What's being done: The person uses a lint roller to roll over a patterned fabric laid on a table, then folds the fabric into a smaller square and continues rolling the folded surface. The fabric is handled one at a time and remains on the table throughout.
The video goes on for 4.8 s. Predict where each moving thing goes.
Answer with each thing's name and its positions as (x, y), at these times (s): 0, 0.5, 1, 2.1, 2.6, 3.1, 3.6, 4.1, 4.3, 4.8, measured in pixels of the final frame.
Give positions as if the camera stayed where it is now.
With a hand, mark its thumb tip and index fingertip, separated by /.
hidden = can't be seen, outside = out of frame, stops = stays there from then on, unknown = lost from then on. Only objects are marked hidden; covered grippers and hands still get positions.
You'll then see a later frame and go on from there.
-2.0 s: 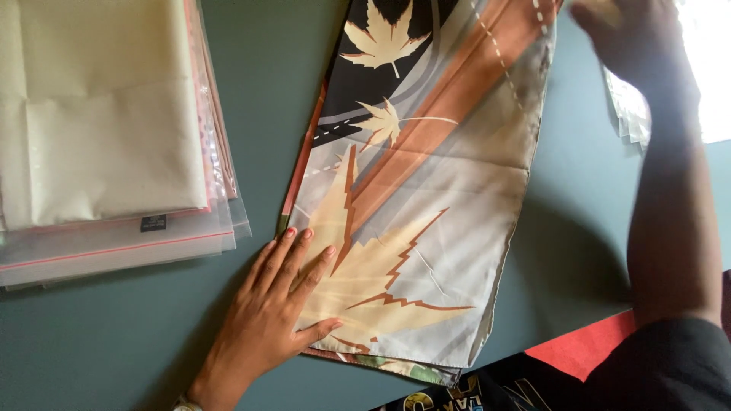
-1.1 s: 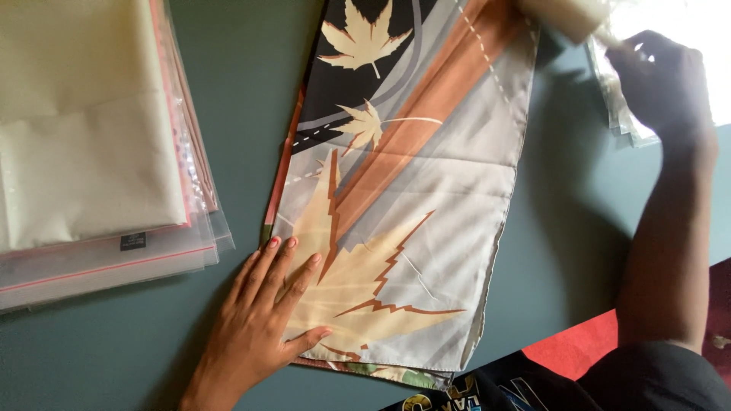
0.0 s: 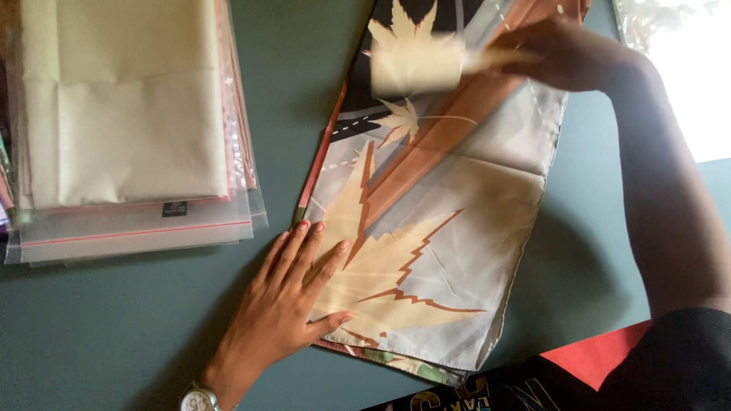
leaf-patterned fabric scarf: (436, 171) (436, 171) (436, 171) (436, 171) (448, 191) (448, 189) (448, 188) (457, 181) stops
cream lint roller: (448, 63) (435, 16) hidden (692, 112) (690, 118) (683, 109) stops
left hand: (354, 316)/(348, 243) (356, 316)/(348, 242) (353, 319)/(345, 245) (323, 281)/(295, 259) (320, 294)/(300, 283) (319, 302)/(321, 300) (322, 346)/(341, 336) (335, 351)/(352, 331) (341, 348)/(356, 326) (351, 338)/(360, 316)
right hand: (499, 60)/(487, 55) (480, 45)/(473, 31) unknown

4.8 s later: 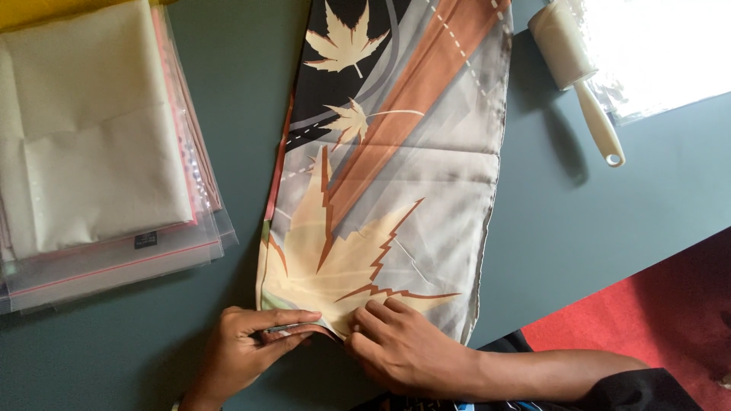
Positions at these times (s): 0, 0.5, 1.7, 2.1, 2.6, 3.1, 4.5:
leaf-patterned fabric scarf: (388, 171) (390, 171) (388, 168) (387, 169) (386, 170) (394, 232) (388, 140)
left hand: (311, 340)/(317, 318) (300, 338)/(309, 317) (284, 321)/(289, 303) (264, 319)/(281, 295) (288, 334)/(284, 324) (290, 390)/(292, 380) (290, 66)/(308, 58)
right hand: (353, 348)/(359, 342) (362, 343)/(365, 335) (467, 319)/(468, 314) (480, 299)/(484, 272) (486, 320)/(482, 326) (505, 378)/(508, 377) (489, 70)/(480, 65)

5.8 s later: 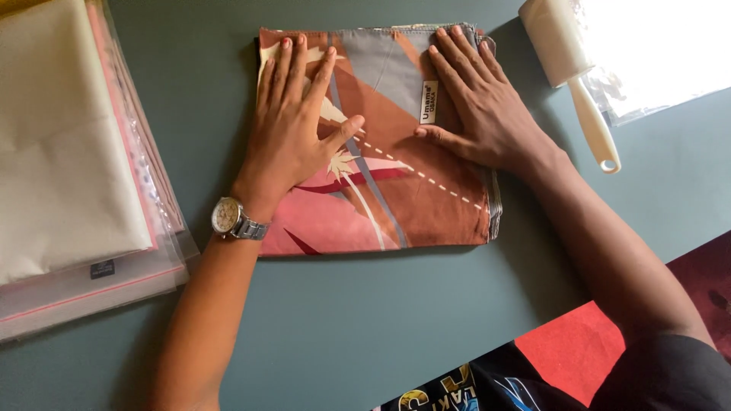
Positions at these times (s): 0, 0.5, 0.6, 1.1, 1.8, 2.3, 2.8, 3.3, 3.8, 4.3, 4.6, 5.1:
cream lint roller: (568, 66) (568, 66) (568, 66) (568, 66) (559, 63) (564, 46) (495, 94) (484, 103) (503, 56) (495, 87) (506, 68) (486, 95)
left hand: (363, 118)/(333, 49) (402, 181)/(382, 92) (404, 187)/(383, 93) (408, 190)/(386, 90) (479, 327)/(512, 224) (476, 335)/(522, 239) (463, 209)/(398, 119) (465, 211)/(401, 118) (491, 307)/(506, 210) (493, 304)/(511, 213) stops
right hand: (418, 133)/(428, 47) (409, 261)/(373, 134) (419, 265)/(374, 141) (466, 236)/(429, 111) (545, 95)/(574, 19) (578, 80)/(585, 19) (513, 95)/(498, 57) (503, 114)/(488, 58) (528, 78)/(527, 66) (537, 101)/(557, 121) (544, 92)/(548, 92) (531, 97)/(525, 87)

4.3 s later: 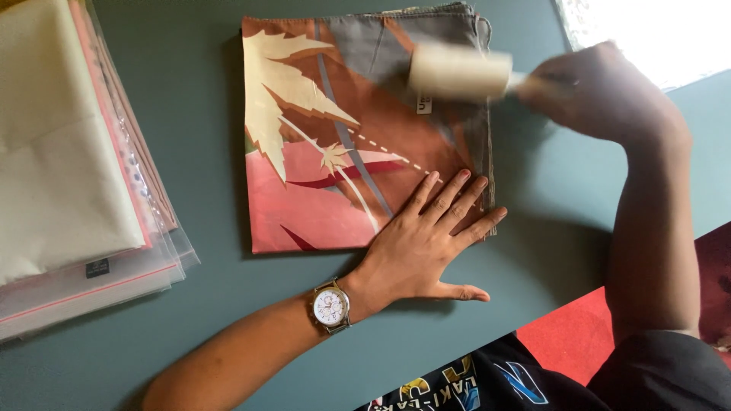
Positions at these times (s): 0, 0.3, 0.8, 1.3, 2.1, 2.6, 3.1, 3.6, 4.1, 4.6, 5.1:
leaf-patterned fabric scarf: (368, 130) (368, 130) (368, 130) (368, 130) (368, 130) (368, 130) (368, 130) (350, 138) (351, 141) (348, 140) (350, 154)
cream lint roller: (489, 76) (501, 56) (479, 85) (480, 30) (452, 136) (456, 49) (407, 163) (381, 294) (386, 296) (394, 297) (394, 297)
left hand: (488, 302)/(506, 209) (488, 300)/(504, 209) (489, 298)/(504, 207) (489, 298)/(505, 206) (488, 295)/(504, 207) (492, 286)/(496, 202) (312, 258)/(298, 238) (264, 252)/(267, 246) (256, 252)/(259, 251) (251, 250)/(252, 260) (260, 266)/(254, 280)
right hand: (533, 90)/(554, 111) (541, 80)/(545, 80) (526, 86)/(521, 75) (524, 65)/(517, 46) (493, 124)/(486, 105) (483, 74)/(491, 57) (431, 162)/(435, 151) (398, 263)/(411, 245) (400, 250)/(418, 245) (408, 243)/(426, 246) (418, 250)/(432, 253)

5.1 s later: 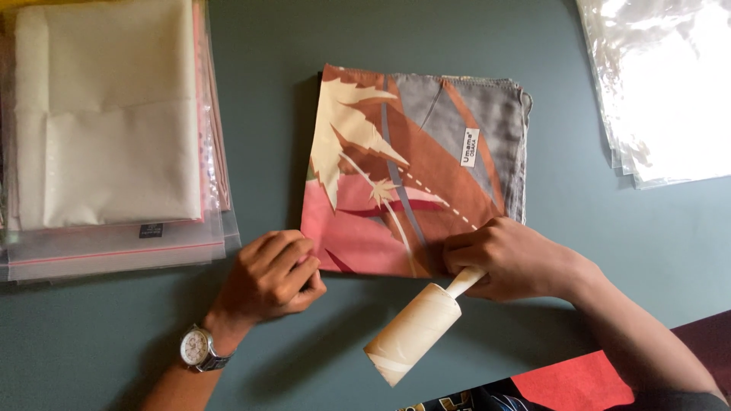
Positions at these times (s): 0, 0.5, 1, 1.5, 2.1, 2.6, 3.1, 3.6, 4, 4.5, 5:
leaf-patterned fabric scarf: (417, 175) (416, 197) stops
cream lint roller: (434, 312) (433, 309) (406, 226) (401, 232) (401, 231) (398, 227) (427, 303) (393, 267) (385, 262) (383, 291) (392, 314)
left hand: (312, 259)/(303, 271) (316, 285)/(302, 288) (305, 265)/(296, 271) (307, 265)/(302, 267) (308, 263)/(304, 266) (315, 253)/(311, 250) (314, 256)/(316, 245) (316, 240)/(312, 239) (317, 237)/(310, 238) stops
right hand: (459, 274)/(474, 278) (452, 292)/(465, 287) (464, 225)/(449, 216) (451, 230)/(439, 218) (453, 229)/(440, 218) (455, 222)/(442, 215) (437, 264)/(451, 257) (445, 264)/(432, 242) (428, 261)/(434, 244) (423, 277)/(427, 259) (426, 291)/(428, 271)

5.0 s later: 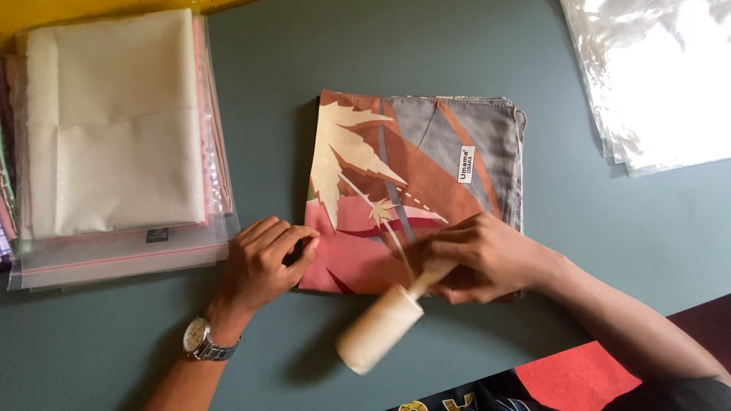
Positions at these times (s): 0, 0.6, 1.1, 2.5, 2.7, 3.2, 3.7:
cream lint roller: (397, 311) (386, 289) (390, 283) (506, 269) (493, 240) (521, 180) (528, 151)
left hand: (317, 237)/(312, 237) (314, 235)/(311, 235) (314, 234)/(309, 234) (352, 276)/(342, 269) (353, 280)/(346, 268) (355, 287)/(352, 270) (356, 286)/(351, 271)
right hand: (430, 287)/(431, 268) (419, 276)/(430, 259) (429, 274)/(437, 255) (500, 206)/(529, 214) (511, 189)/(549, 197) (562, 160)/(588, 164) (558, 149)/(573, 158)

